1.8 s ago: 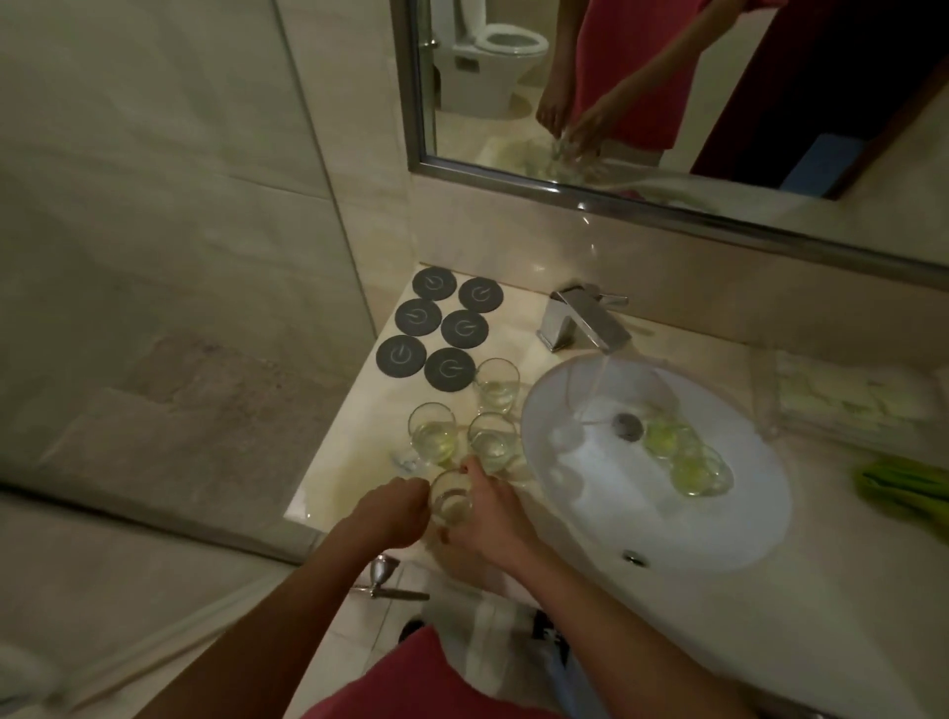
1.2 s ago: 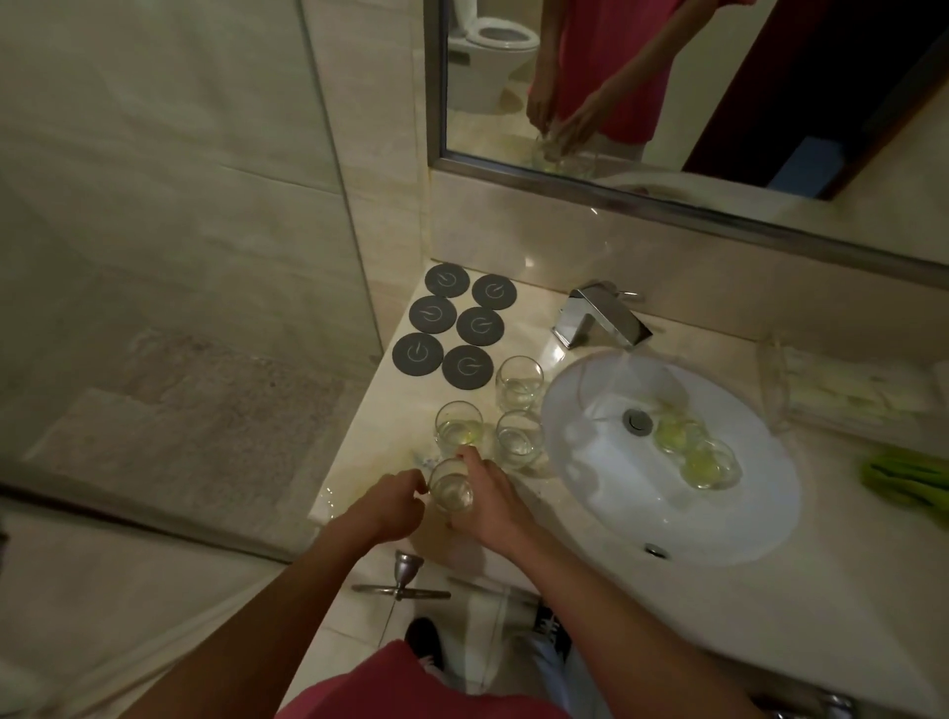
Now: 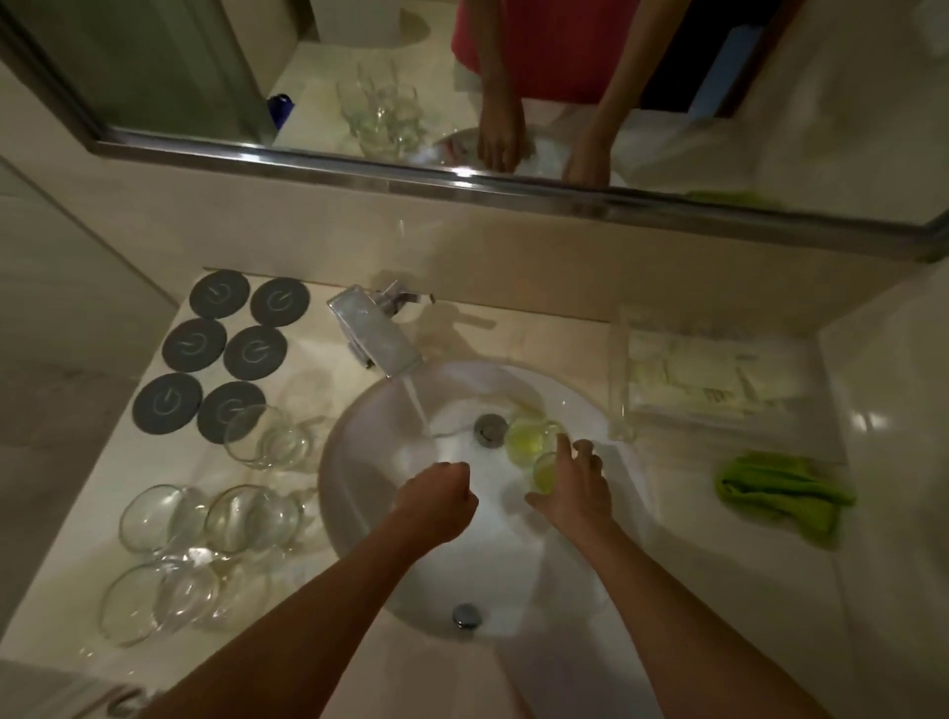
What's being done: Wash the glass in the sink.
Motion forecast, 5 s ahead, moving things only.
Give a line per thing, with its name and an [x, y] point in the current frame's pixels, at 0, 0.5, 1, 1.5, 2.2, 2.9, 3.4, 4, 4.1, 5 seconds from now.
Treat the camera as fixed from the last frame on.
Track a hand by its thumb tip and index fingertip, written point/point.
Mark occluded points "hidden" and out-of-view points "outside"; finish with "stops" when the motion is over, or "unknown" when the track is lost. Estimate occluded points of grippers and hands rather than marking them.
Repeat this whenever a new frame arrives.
clear drinking glass: [553, 473] [533, 488] [425, 423] [413, 405] [425, 404] [417, 401] [389, 429] [409, 404] [411, 403] [414, 413]
left hand: [462, 485]/[455, 490] [457, 483]/[450, 490] [418, 416]/[421, 419] [399, 416]/[414, 411] [378, 410]/[393, 418] [382, 415]/[396, 424] [383, 403]/[396, 422] [415, 433]/[402, 402] [418, 427]/[403, 402] [414, 447]/[415, 383]
right hand: [525, 495]/[560, 436] [519, 515]/[535, 456] [404, 440]/[430, 392] [380, 433]/[415, 381] [389, 421]/[431, 385] [377, 409]/[427, 380] [394, 389]/[389, 419] [433, 369]/[410, 386] [432, 369]/[409, 386] [417, 395]/[425, 398]

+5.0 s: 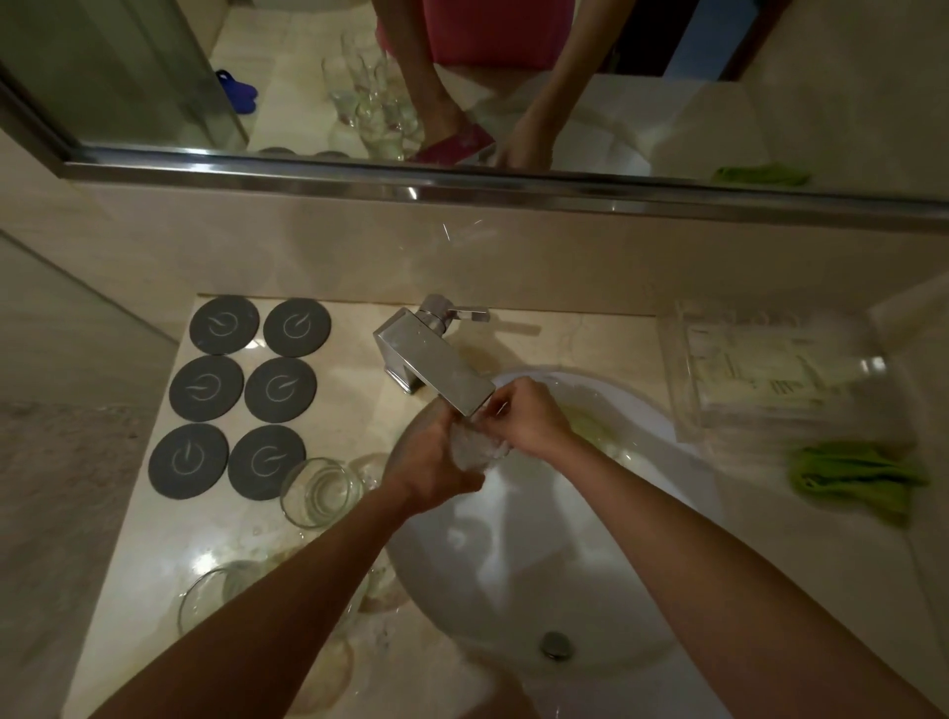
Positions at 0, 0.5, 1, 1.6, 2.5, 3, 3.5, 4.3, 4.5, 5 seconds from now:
left hand: [486, 480]/[472, 408] [499, 468]/[467, 403] [449, 443]/[465, 412] [434, 441]/[454, 425] [476, 462]/[485, 434] [448, 446]/[455, 434] [461, 415]/[445, 412] [467, 432]/[471, 424] [481, 425]/[459, 411] [476, 434]/[470, 410]
right hand: [475, 420]/[483, 422] [477, 464]/[461, 449] [481, 437]/[483, 421] [464, 482]/[476, 416] [468, 465]/[489, 408] [459, 499]/[484, 430] [454, 487]/[473, 432] [459, 443]/[471, 409] [456, 456]/[451, 431] [500, 409]/[509, 411]

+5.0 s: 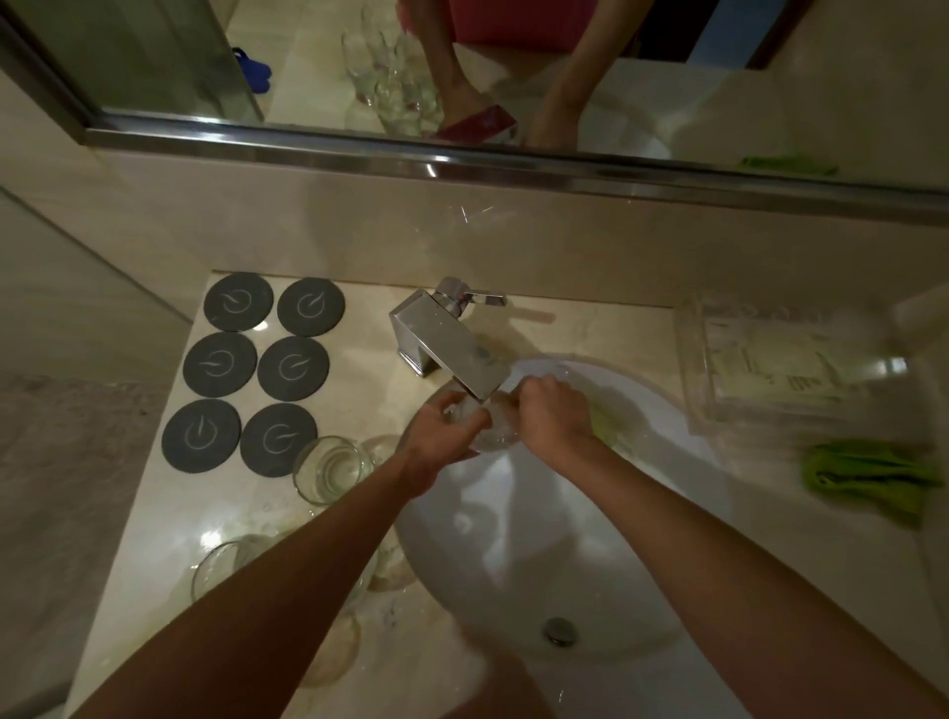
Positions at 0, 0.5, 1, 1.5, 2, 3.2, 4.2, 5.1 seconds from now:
clear drinking glass: [486, 421] [474, 416] [468, 459] [461, 428] [491, 412] [511, 494] outside [335, 685]
left hand: [488, 418]/[482, 395] [472, 404]/[464, 398] [447, 410]/[446, 449] [479, 442]/[456, 423] [484, 402]/[487, 426] [451, 489]/[457, 501] [306, 717]/[309, 681] [426, 596]/[418, 603]
right hand: [513, 395]/[520, 398] [468, 435]/[481, 400] [461, 426]/[453, 450] [462, 405]/[460, 414] [492, 363]/[483, 376] [494, 456]/[515, 474] outside/[330, 626] [486, 598]/[483, 556]

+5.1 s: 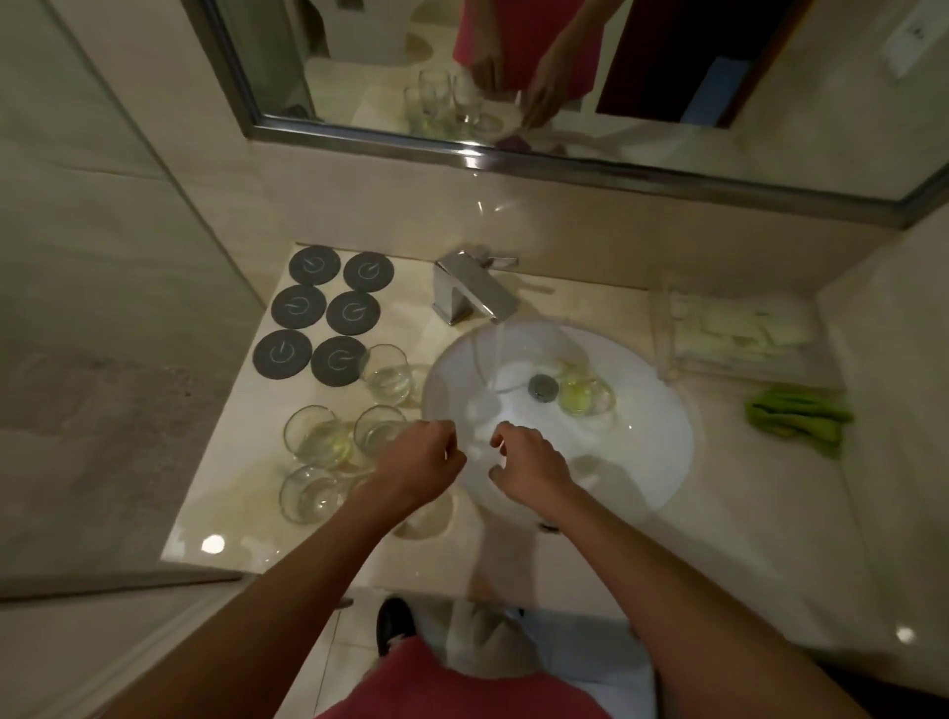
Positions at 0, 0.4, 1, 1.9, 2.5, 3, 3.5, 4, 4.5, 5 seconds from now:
clear drinking glass: [584, 396] [584, 396] [583, 393] [507, 360] [505, 356] [510, 357] [501, 352] [499, 361] [503, 356] [500, 365]
left hand: [454, 446]/[448, 452] [532, 407]/[525, 413] [527, 405]/[524, 409] [502, 360]/[499, 361] [478, 341]/[492, 361] [468, 354]/[487, 366] [472, 355]/[484, 363] [519, 371]/[495, 350] [516, 364]/[506, 349] [501, 383]/[501, 346]
right hand: [496, 465]/[495, 441] [576, 412]/[579, 394] [563, 417]/[574, 368] [492, 364]/[514, 335] [482, 367]/[508, 335] [485, 364]/[517, 335] [474, 349]/[509, 335] [506, 332]/[495, 363] [521, 326]/[507, 339] [501, 367]/[500, 359]

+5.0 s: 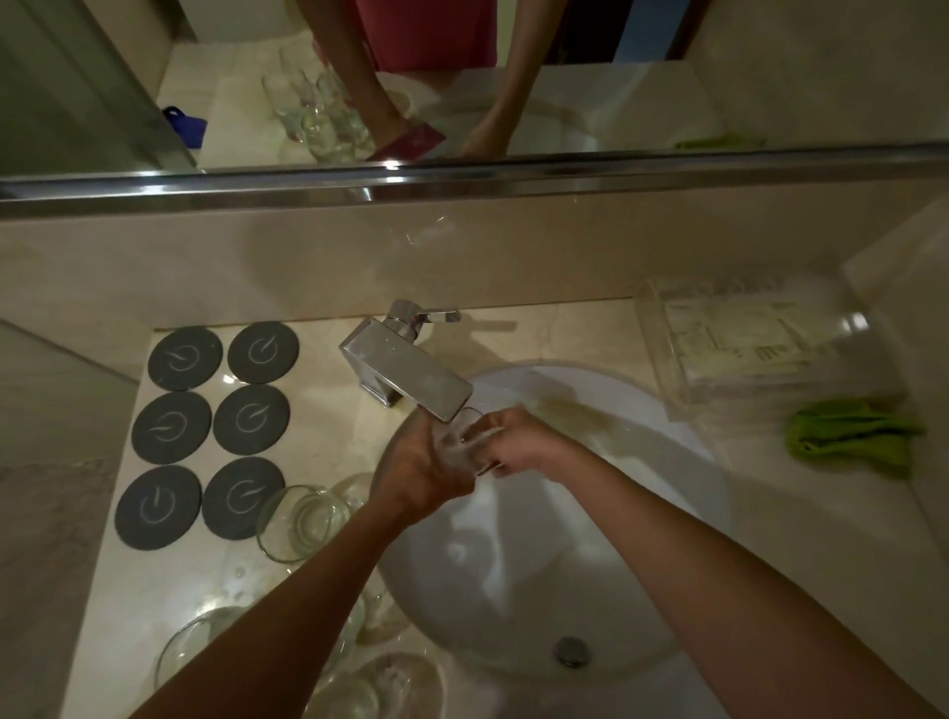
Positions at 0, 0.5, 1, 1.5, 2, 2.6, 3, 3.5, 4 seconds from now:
left hand: [469, 482]/[459, 430] [475, 476]/[457, 426] [457, 415]/[469, 415] [446, 453]/[451, 438] [448, 445]/[444, 430] [433, 441]/[428, 439] [462, 451]/[466, 431] [452, 465]/[472, 433] [448, 436]/[457, 433]
right hand: [466, 456]/[462, 441] [464, 439]/[463, 460] [463, 417]/[454, 425] [465, 443]/[461, 435] [461, 423]/[460, 432] [460, 435]/[451, 434] [467, 423]/[462, 426] [464, 422]/[463, 425] [468, 433]/[461, 445]

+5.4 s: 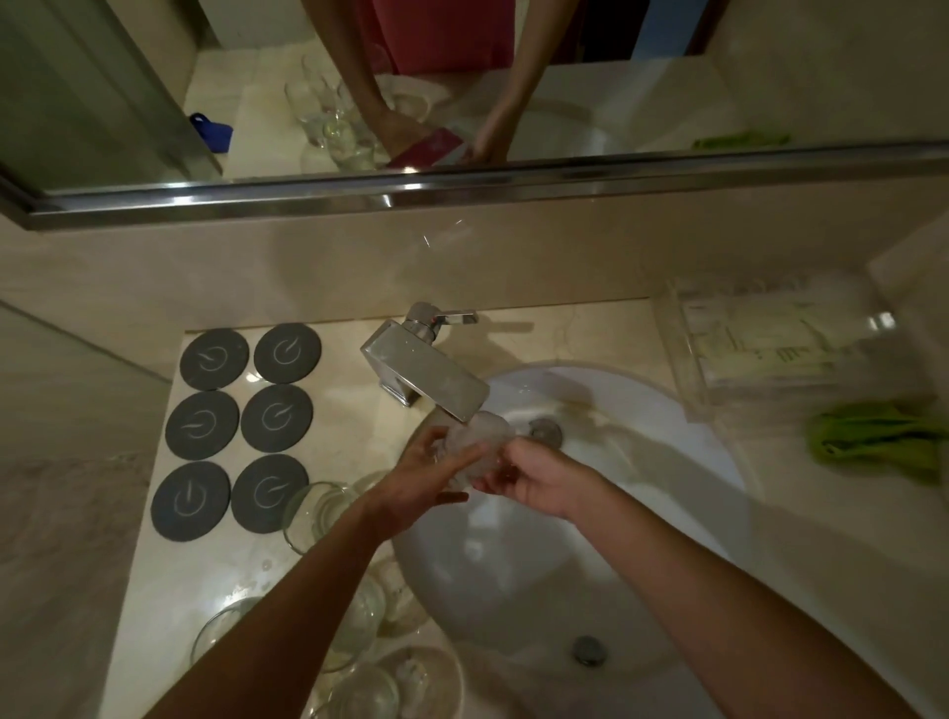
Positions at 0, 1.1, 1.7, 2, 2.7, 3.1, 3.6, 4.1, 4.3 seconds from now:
clear drinking glass: [476, 448] [466, 422] [470, 429] [468, 439] [494, 456] [525, 445] [553, 491] outside outside
left hand: [494, 447]/[472, 436] [484, 450]/[460, 409] [459, 417]/[476, 443] [476, 419]/[476, 453] [475, 312]/[471, 300] [486, 322]/[468, 326] [452, 451]/[437, 425] [357, 690]/[351, 690] outside/[334, 716]
right hand: [487, 461]/[469, 454] [468, 386]/[464, 381] [472, 392]/[469, 423] [459, 405]/[457, 425] [487, 418]/[498, 449] [529, 411]/[523, 449] [520, 535]/[550, 464] outside/[423, 661] outside/[408, 667]

